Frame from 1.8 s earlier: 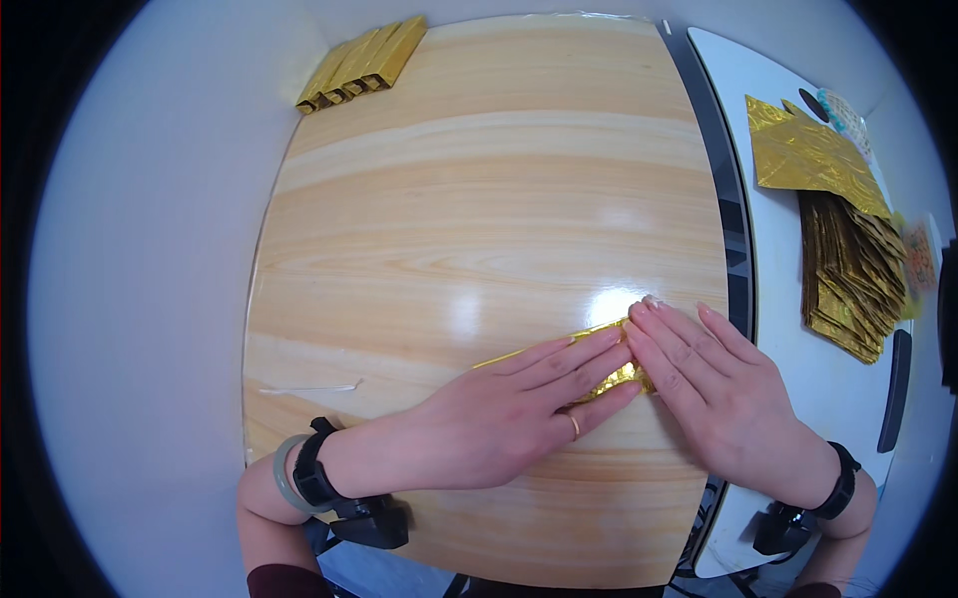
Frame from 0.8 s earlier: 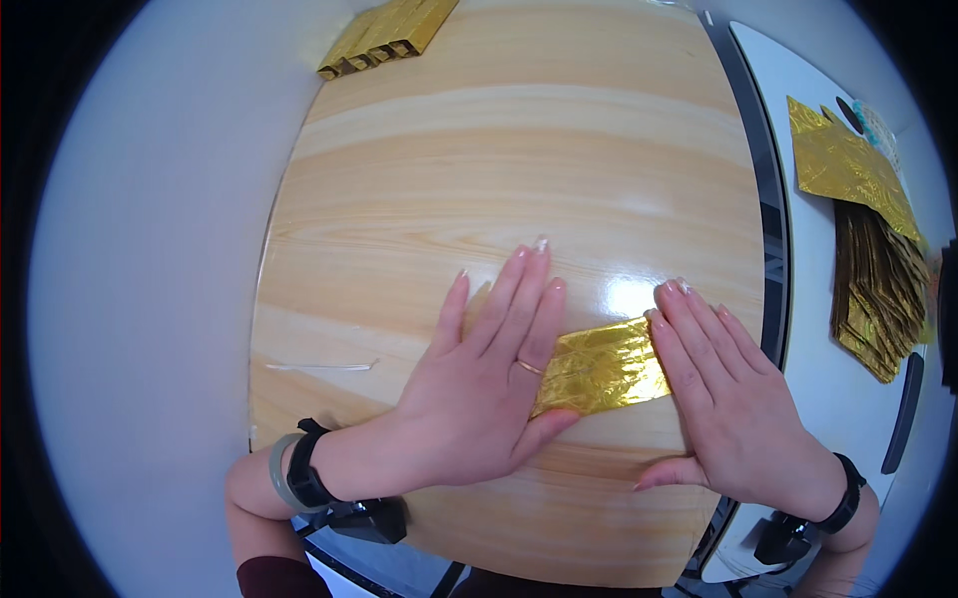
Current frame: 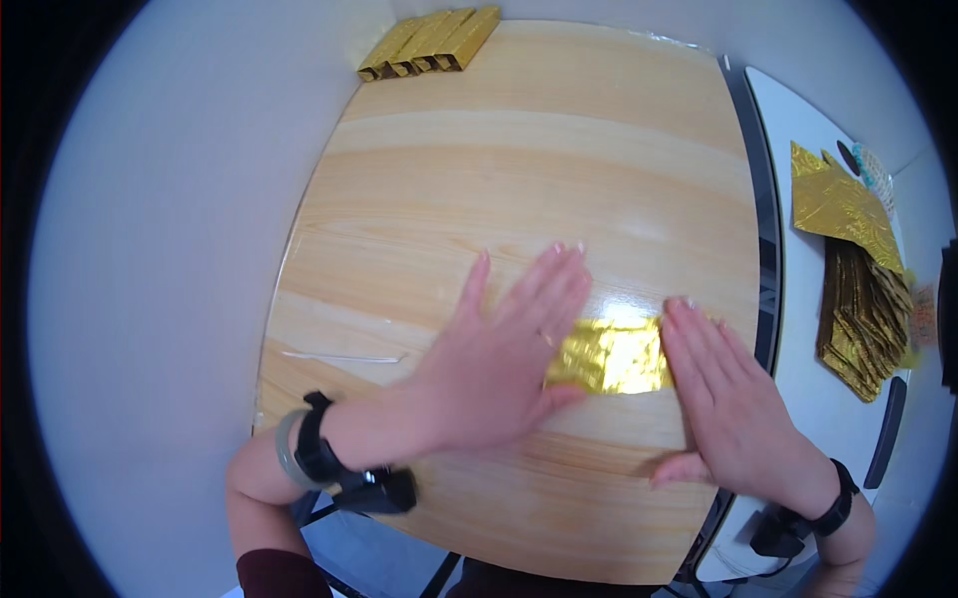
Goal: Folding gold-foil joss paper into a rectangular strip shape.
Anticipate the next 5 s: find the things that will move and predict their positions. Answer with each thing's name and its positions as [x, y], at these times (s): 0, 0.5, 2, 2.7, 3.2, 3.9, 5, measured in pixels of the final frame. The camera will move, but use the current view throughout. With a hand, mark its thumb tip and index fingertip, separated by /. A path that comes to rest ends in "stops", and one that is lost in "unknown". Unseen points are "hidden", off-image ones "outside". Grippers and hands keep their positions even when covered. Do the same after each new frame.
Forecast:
gold-foil joss paper sheet: [599, 356] [659, 303] [617, 302] [637, 310] stops
left hand: [570, 390]/[570, 271] [675, 231]/[650, 153] [615, 234]/[611, 159] [636, 343]/[658, 194] [604, 361]/[646, 226] [589, 314]/[633, 268] [561, 386]/[569, 371]
right hand: [645, 482]/[671, 328] [627, 433]/[651, 293] [591, 384]/[638, 223] [644, 422]/[669, 263] [665, 421]/[690, 267] [717, 367]/[718, 342] [714, 358]/[720, 335]

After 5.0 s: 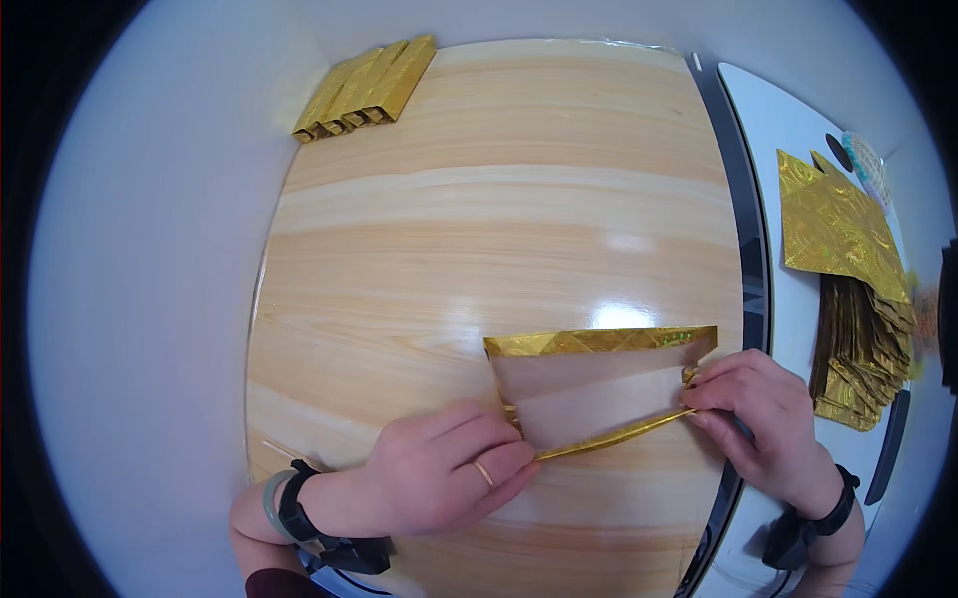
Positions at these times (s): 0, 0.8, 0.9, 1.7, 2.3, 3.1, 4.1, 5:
left hand: [522, 465]/[524, 457] [516, 460]/[518, 452] [517, 460]/[518, 452] [517, 431]/[519, 421] [510, 472]/[528, 458] [518, 467]/[520, 456] [511, 469]/[541, 451] [533, 512]/[555, 455]
right hand: [690, 420]/[695, 401] [682, 429]/[691, 414] [682, 429]/[690, 415] [687, 415]/[694, 398] [693, 443]/[686, 427] [693, 415]/[692, 395] [693, 409]/[697, 388] [661, 458]/[662, 421]

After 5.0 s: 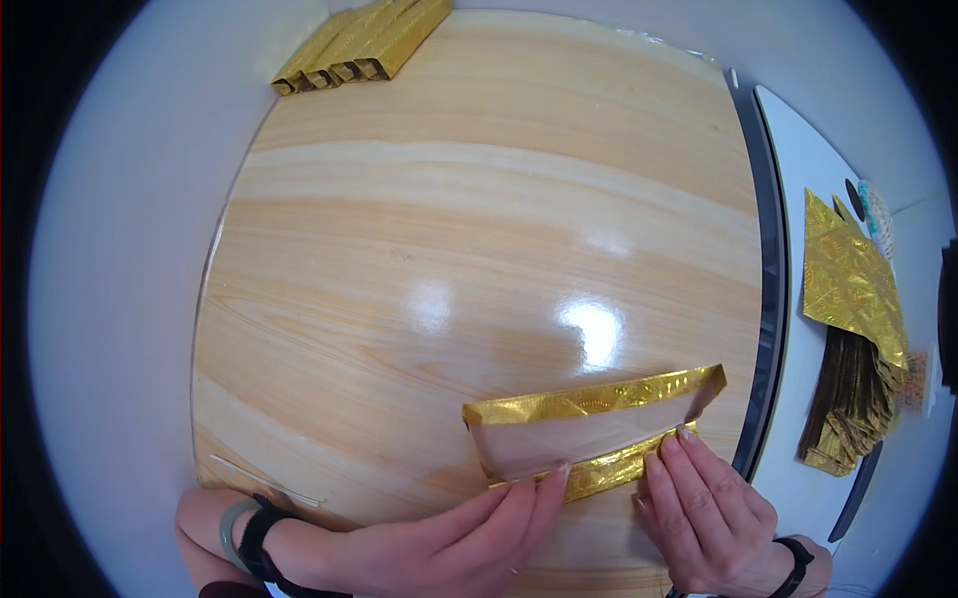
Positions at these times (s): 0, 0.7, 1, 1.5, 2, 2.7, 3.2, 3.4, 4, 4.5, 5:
gold-foil joss paper sheet: [594, 437] [602, 438] [598, 430] [592, 430] [587, 425] [583, 430] [596, 436] [578, 418] [583, 460] stops
left hand: [511, 547]/[539, 489] [521, 559]/[564, 500] [521, 561]/[568, 502] [538, 567]/[551, 503] [536, 565]/[543, 495] [528, 562]/[537, 493] [521, 546]/[517, 486] [510, 496]/[501, 434] [505, 471]/[593, 420] [505, 458]/[515, 447] [492, 490]/[488, 485]
right hand: [651, 497]/[660, 463] [655, 498]/[664, 459] [633, 511]/[635, 462] [607, 543]/[648, 459] [584, 563]/[609, 474] [588, 565]/[620, 476] [651, 528]/[673, 463] [611, 563]/[609, 527] [685, 461]/[668, 435] [666, 474]/[630, 444] [678, 461]/[679, 445]

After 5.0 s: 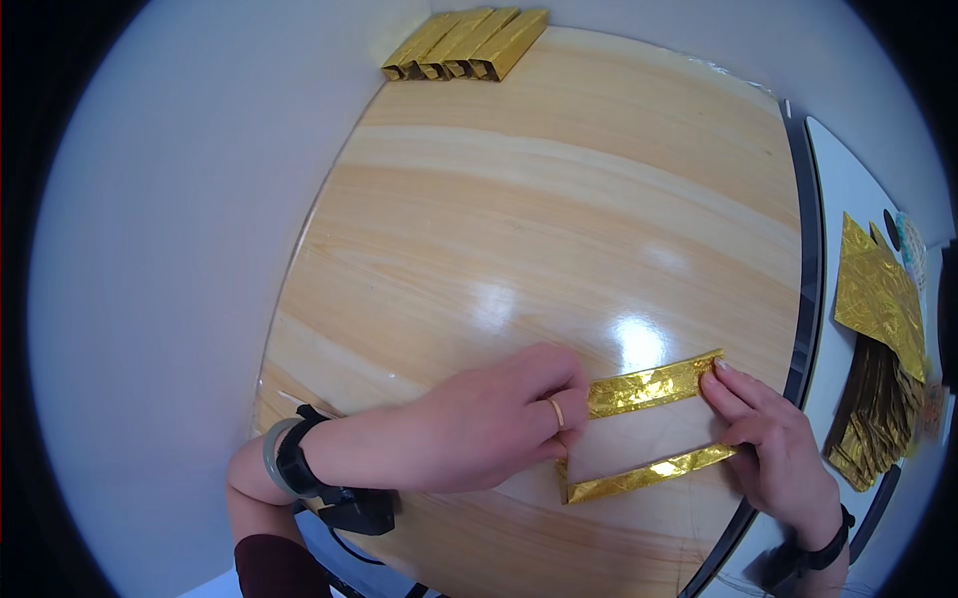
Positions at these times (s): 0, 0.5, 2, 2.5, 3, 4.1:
gold-foil joss paper sheet: [644, 429] [643, 428] [640, 404] [632, 407] [636, 411] [630, 416]
left hand: [556, 449]/[557, 439] [550, 465]/[556, 464] [550, 452]/[579, 441] [567, 439]/[594, 427] [548, 447]/[600, 421] [558, 446]/[591, 434]
right hand: [718, 444]/[722, 425] [714, 444]/[720, 431] [710, 408]/[721, 388] [637, 514]/[647, 403] [635, 536]/[656, 409] [633, 555]/[649, 414]

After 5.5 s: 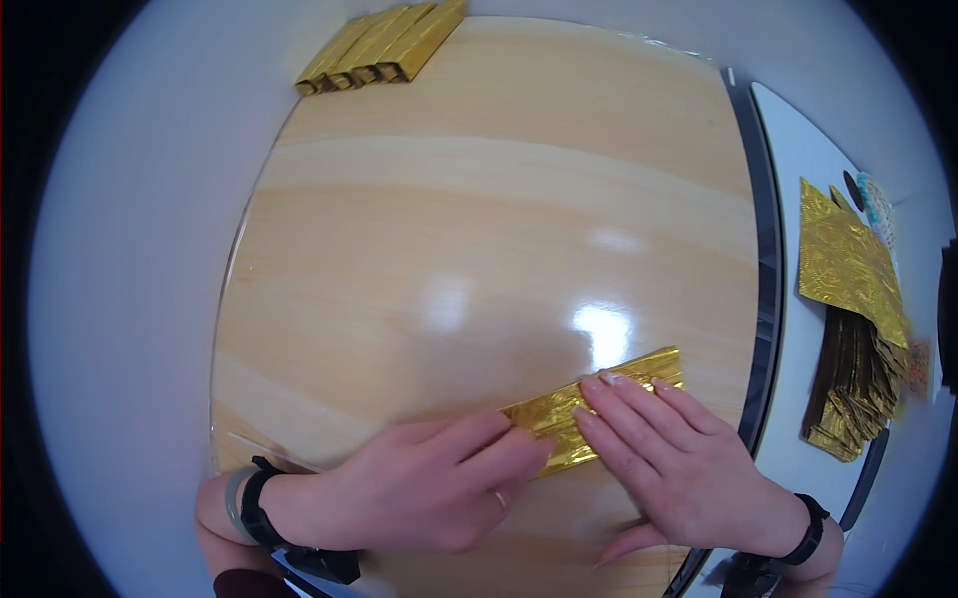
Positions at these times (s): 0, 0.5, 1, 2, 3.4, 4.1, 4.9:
left hand: [513, 466]/[532, 451] [496, 470]/[526, 443] [490, 477]/[535, 443] [504, 456]/[537, 440] [515, 454]/[548, 434] [506, 451]/[549, 437] [550, 471]/[520, 427]
right hand: [595, 548]/[593, 410] [587, 565]/[594, 415] [561, 565]/[579, 404] [576, 522]/[566, 415] [613, 434]/[642, 370] [600, 550]/[612, 384] [628, 545]/[611, 383]

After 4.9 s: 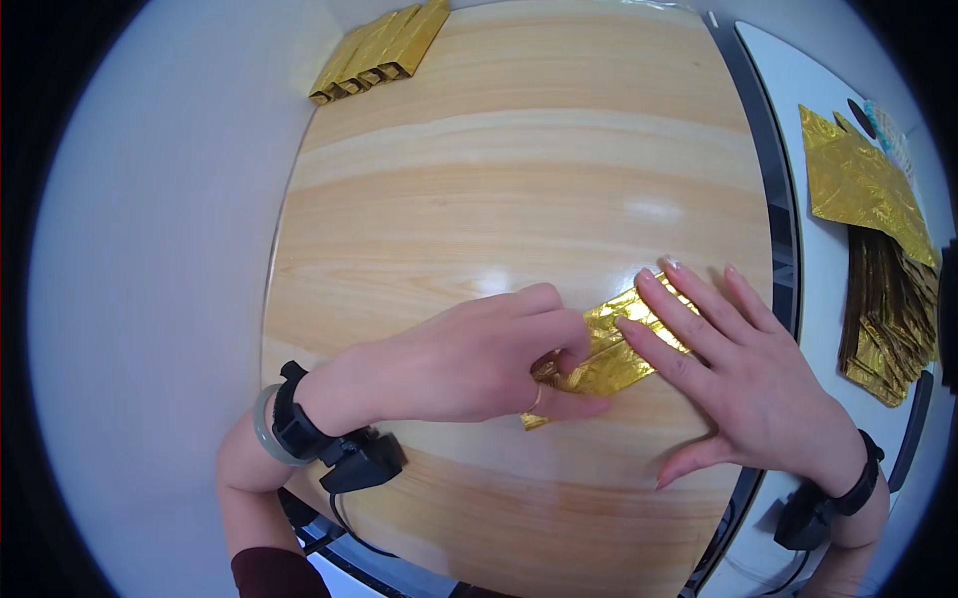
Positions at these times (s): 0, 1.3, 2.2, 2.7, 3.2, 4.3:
gold-foil joss paper sheet: [611, 347] [612, 318] [603, 318] [579, 314] [623, 311] [618, 362]
left hand: [579, 417]/[546, 374] [590, 265]/[566, 181] [566, 243]/[551, 159] [682, 283]/[647, 195] [600, 319]/[583, 222] [547, 418]/[544, 386]
right hand: [662, 497]/[629, 324] [599, 467]/[632, 298] [628, 416]/[649, 269] [624, 409]/[657, 257] [675, 383]/[715, 241] [698, 388]/[680, 359]

